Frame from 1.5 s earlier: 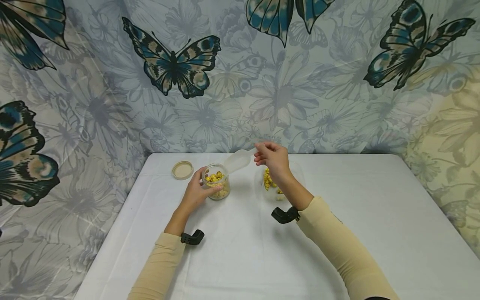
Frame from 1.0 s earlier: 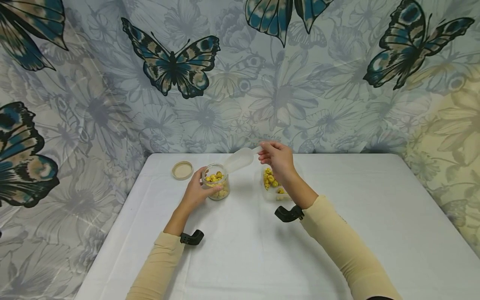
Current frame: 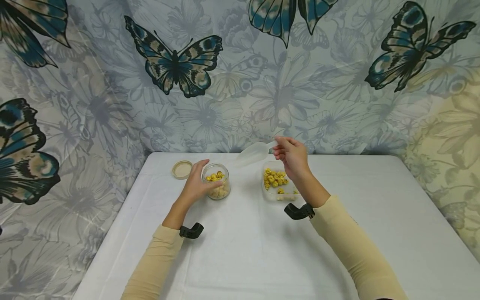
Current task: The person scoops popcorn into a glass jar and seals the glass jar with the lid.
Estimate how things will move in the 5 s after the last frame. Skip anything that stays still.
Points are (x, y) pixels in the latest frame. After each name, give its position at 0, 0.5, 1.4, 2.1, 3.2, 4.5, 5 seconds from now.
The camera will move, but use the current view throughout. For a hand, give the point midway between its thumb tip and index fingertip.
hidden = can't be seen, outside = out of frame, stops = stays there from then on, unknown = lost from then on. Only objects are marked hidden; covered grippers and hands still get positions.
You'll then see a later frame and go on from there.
translucent plastic scoop: (256, 152) (263, 152) (282, 154) (295, 162) (295, 172) (286, 179) (289, 180)
left hand: (222, 170) (228, 166) (246, 165) (263, 172) (273, 183) stops
right hand: (283, 137) (291, 136) (311, 139) (321, 146) (319, 157) (306, 168) (310, 167)

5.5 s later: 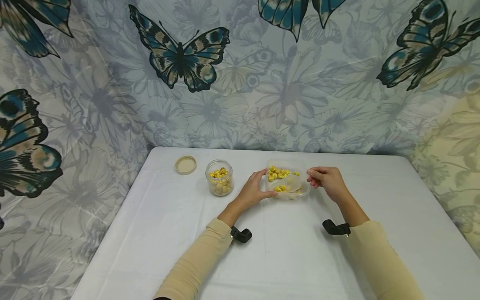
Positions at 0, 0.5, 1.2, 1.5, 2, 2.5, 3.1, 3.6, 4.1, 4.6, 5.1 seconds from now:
right hand: (315, 172) (317, 175) (318, 171) (318, 172) (316, 176) (318, 176) (319, 174) (323, 174) (325, 174) stops

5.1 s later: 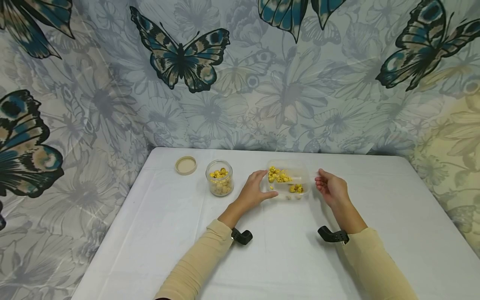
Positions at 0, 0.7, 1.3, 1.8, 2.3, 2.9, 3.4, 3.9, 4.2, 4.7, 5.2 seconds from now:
translucent plastic scoop: (293, 175) (292, 173) (289, 169) (285, 162) (278, 155) (265, 153) (251, 155) (244, 157) stops
left hand: (279, 182) (279, 182) (275, 177) (270, 170) (263, 166) (248, 163) (236, 164) (225, 169) (223, 172) stops
right hand: (325, 171) (325, 167) (321, 160) (318, 153) (310, 147) (296, 143) (281, 144) (271, 145) (267, 144) (265, 143) (269, 145)

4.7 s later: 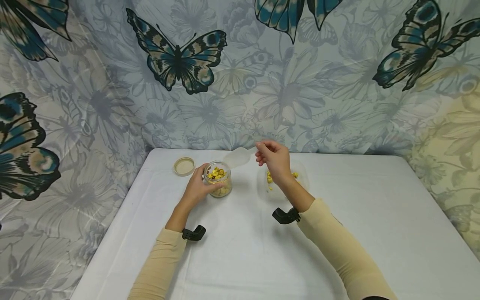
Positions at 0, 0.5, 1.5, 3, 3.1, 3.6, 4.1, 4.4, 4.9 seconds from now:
translucent plastic scoop: (239, 157) (241, 159) (241, 160) (284, 169) (286, 170) (289, 177) (290, 179) stops
right hand: (263, 144) (267, 146) (267, 147) (314, 158) (316, 159) (321, 166) (320, 170) (319, 173) (323, 173)

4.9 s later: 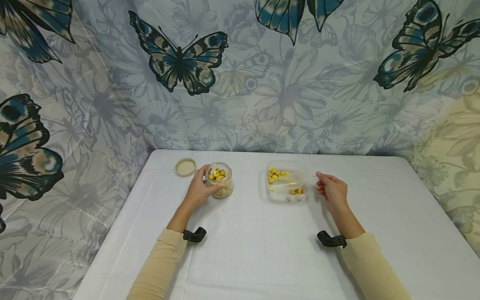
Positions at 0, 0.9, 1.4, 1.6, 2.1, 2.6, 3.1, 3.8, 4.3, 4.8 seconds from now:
left hand: (223, 174) (224, 174) (224, 175) (224, 175) (222, 175) (221, 177) (219, 177) (217, 177) (214, 176) (200, 167)
right hand: (324, 174) (325, 166) (300, 166) (289, 167) (270, 169) (255, 174) (240, 176) (229, 175) stops

